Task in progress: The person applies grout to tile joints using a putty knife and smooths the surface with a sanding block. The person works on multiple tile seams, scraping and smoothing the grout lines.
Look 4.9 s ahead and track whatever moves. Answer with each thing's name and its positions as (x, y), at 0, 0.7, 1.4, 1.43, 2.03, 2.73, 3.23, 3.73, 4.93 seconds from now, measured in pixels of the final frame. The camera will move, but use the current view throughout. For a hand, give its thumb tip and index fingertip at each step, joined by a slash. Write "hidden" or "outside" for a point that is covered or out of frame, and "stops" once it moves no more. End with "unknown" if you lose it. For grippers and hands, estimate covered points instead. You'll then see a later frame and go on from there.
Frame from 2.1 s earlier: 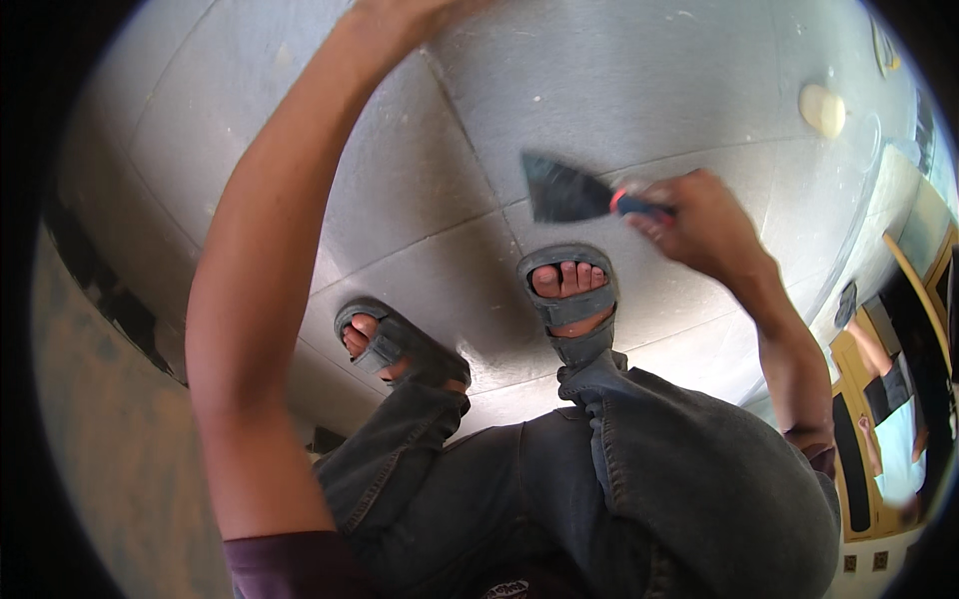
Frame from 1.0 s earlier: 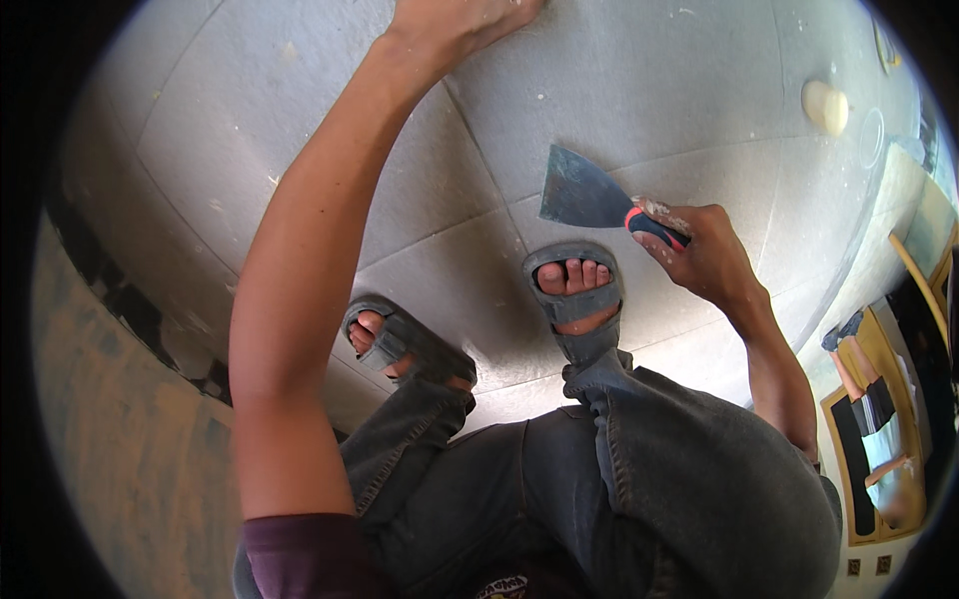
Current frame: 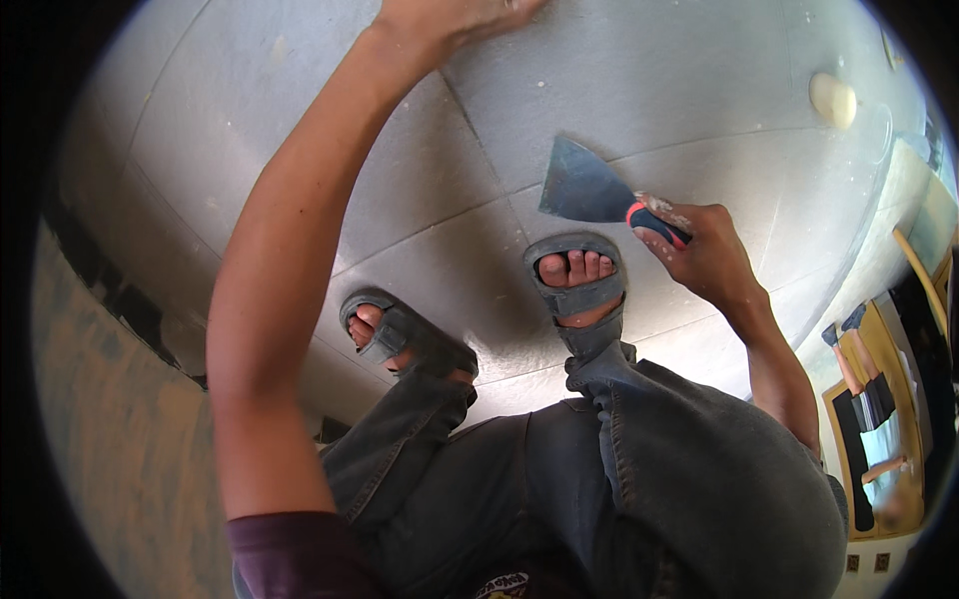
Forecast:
putty knife with red and black handle: (604, 195) (600, 211) (583, 203) (582, 202) (576, 199) (579, 199) (572, 202) (562, 211) (567, 241)
left hand: outside outside outside outside outside outside outside (540, 6)/outside (520, 65)/outside
right hand: (641, 233)/(639, 197) (634, 243)/(629, 207) (624, 234)/(622, 202) (623, 233)/(620, 201) (616, 230)/(614, 200) (622, 227)/(620, 199) (611, 228)/(609, 204) (607, 221)/(610, 197) (605, 268)/(614, 251)

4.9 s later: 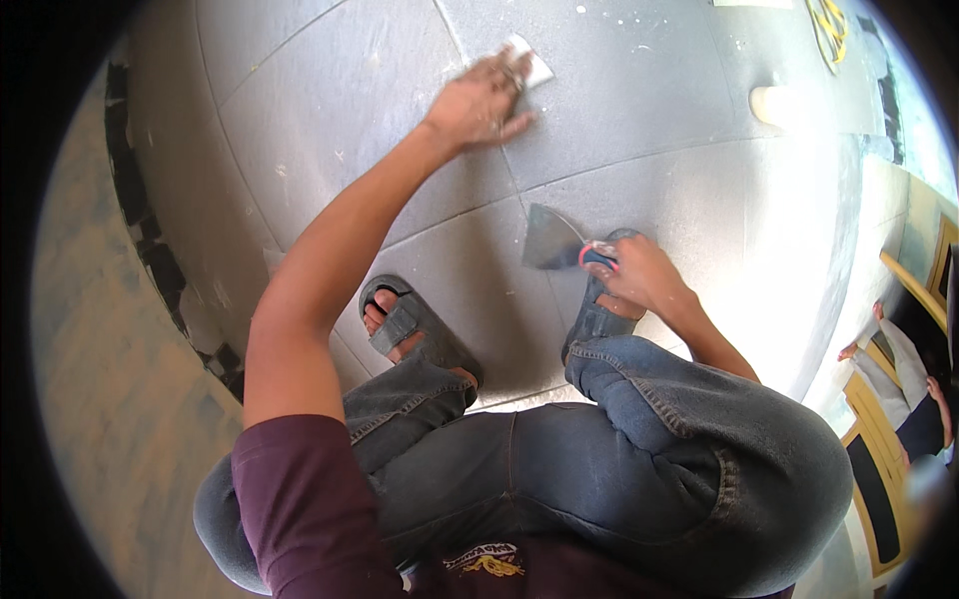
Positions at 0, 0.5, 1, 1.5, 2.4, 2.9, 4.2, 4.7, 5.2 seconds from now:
putty knife with red and black handle: (566, 246) (546, 269) (548, 284) (550, 285) (555, 282) stops
white sanding block: (518, 69) (525, 60) (521, 44) (526, 49) (523, 49) (525, 45) (528, 38) (525, 38) (548, 51)
left hand: (529, 99)/(517, 50) (542, 95)/(517, 48) (554, 81)/(525, 33) (549, 84)/(524, 36) (549, 74)/(526, 36) (560, 70)/(537, 33) (571, 76)/(549, 31) (572, 77)/(546, 30) (577, 87)/(555, 35)
right hand: (599, 266)/(607, 256) (573, 290)/(582, 277) (571, 303)/(584, 301) (572, 301)/(576, 291) stops

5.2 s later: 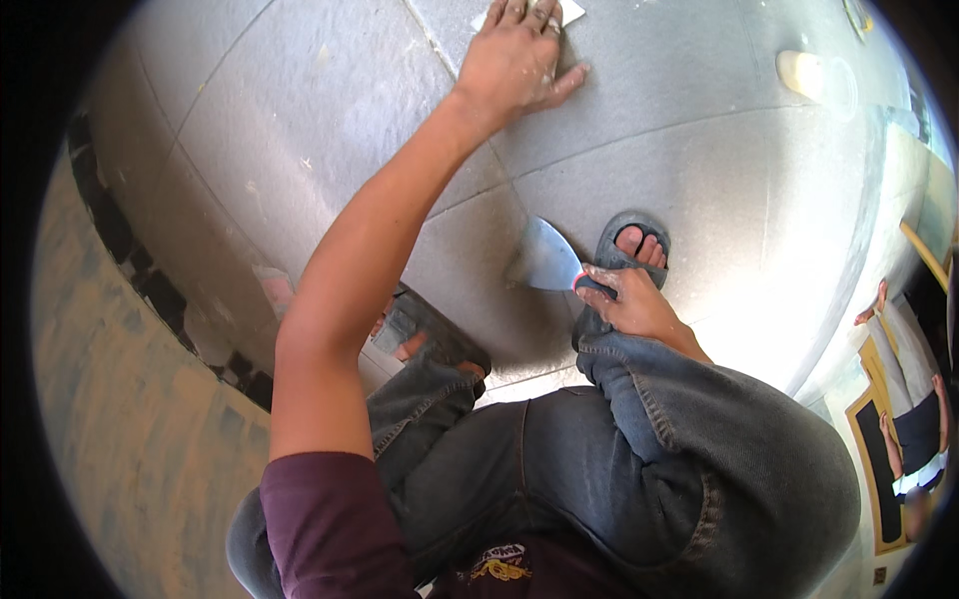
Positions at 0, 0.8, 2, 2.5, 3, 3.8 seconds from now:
white sanding block: (533, 15) (512, 5) (497, 6) (493, 6) (524, 9) outside
left hand: (572, 54)/outside (565, 49)/outside (556, 37)/outside (552, 27)/outside (571, 51)/outside (519, 54)/outside

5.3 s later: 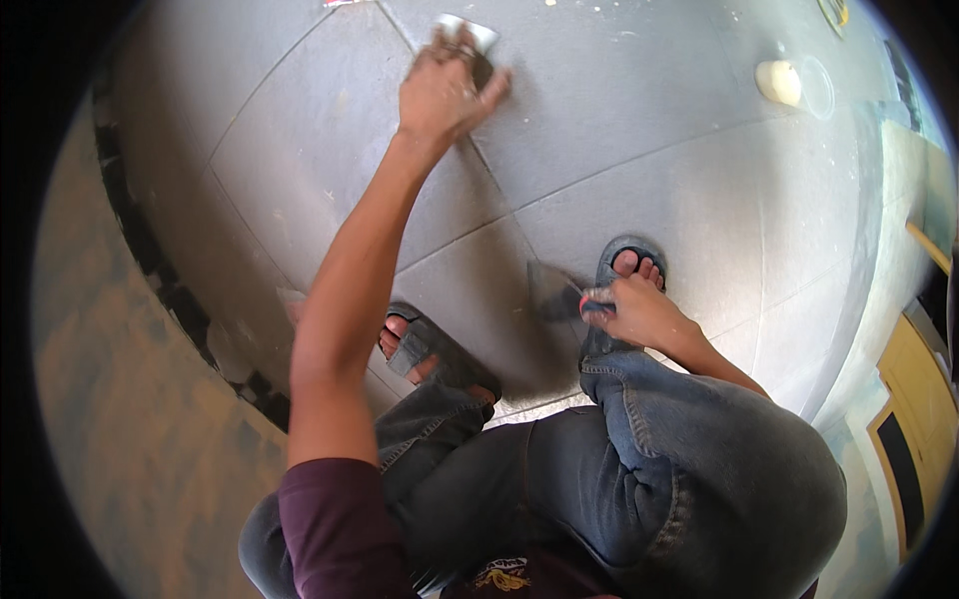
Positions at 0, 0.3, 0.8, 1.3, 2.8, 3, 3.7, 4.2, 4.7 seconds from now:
putty knife with red and black handle: (566, 298) (568, 298) (552, 291) (547, 291) (545, 306) (544, 303) (536, 302) (535, 312) (553, 297)
left hand: (511, 80)/(471, 32) (506, 62)/(461, 29) (529, 78)/(478, 34) (502, 79)/(453, 34) (505, 43)/(462, 5) (502, 47)/(461, 9) (524, 37)/(478, 7) (525, 42)/(482, 6) (518, 44)/(473, 4)
right hand: (589, 319)/(586, 300) (595, 315)/(595, 294) (574, 312)/(583, 292) (580, 306)/(602, 292) (573, 319)/(593, 297) (571, 319)/(592, 297) (571, 308)/(588, 286) (565, 307)/(586, 288) (582, 316)/(597, 299)

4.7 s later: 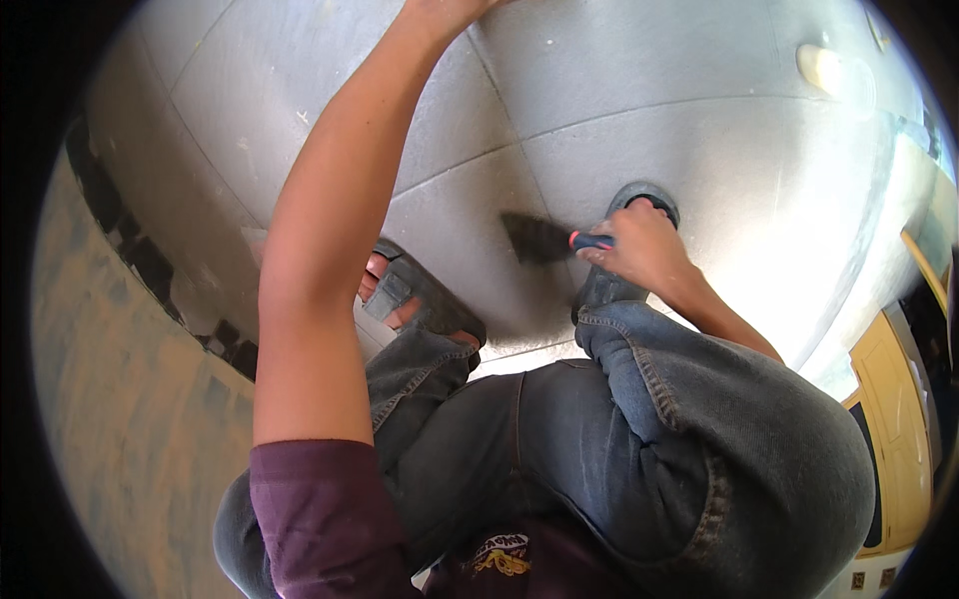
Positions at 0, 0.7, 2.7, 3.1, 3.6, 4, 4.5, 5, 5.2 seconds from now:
putty knife with red and black handle: (554, 240) (566, 280) (565, 278) (567, 275) (562, 275) (561, 273) (561, 276) (547, 274) (567, 270)
right hand: (586, 263)/(602, 246) (595, 289)/(611, 272) (601, 283)/(616, 265) (601, 283)/(614, 266) (596, 288)/(611, 271) (594, 288)/(611, 270) (588, 289)/(607, 272) (586, 284)/(598, 268) (592, 283)/(609, 265)

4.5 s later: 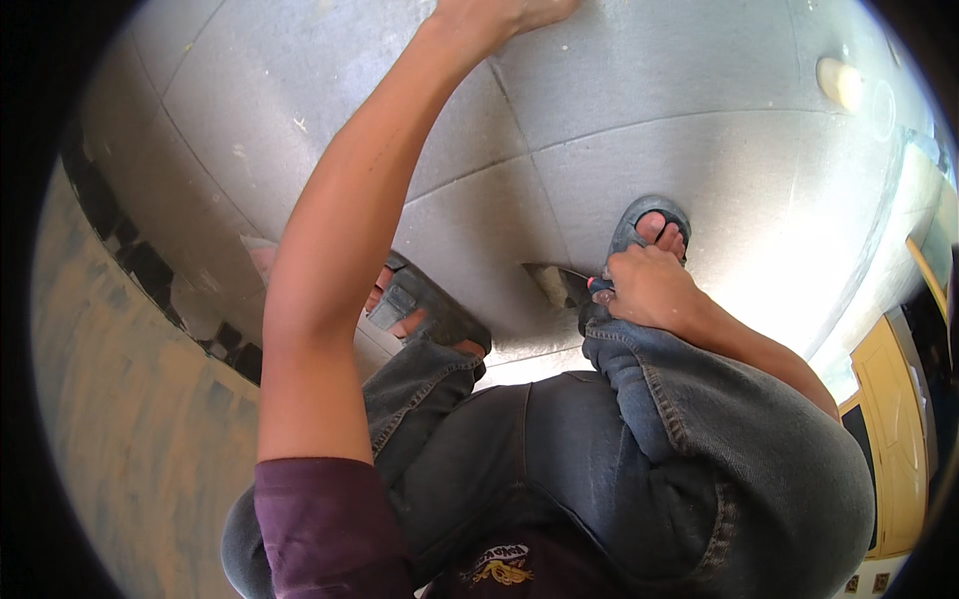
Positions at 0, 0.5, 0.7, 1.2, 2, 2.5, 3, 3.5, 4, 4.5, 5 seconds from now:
putty knife with red and black handle: (568, 285) (554, 282) (575, 278) (546, 274) (572, 282) (573, 269) (552, 246) (570, 260) (570, 223) (679, 137) (731, 102)
white sanding block: hidden hidden hidden hidden outside outside hidden hidden hidden outside (420, 11)
left hand: outside outside outside outside outside outside outside outside outside outside (425, 83)/(435, 2)
right hand: (596, 298)/(615, 281) (594, 293)/(606, 276) (600, 292)/(617, 273) (582, 291)/(604, 272) (605, 294)/(616, 279) (608, 280)/(620, 259) (592, 273)/(618, 255) (612, 260)/(632, 240) (605, 241)/(624, 225) (682, 182)/(693, 180) (724, 135)/(740, 119)

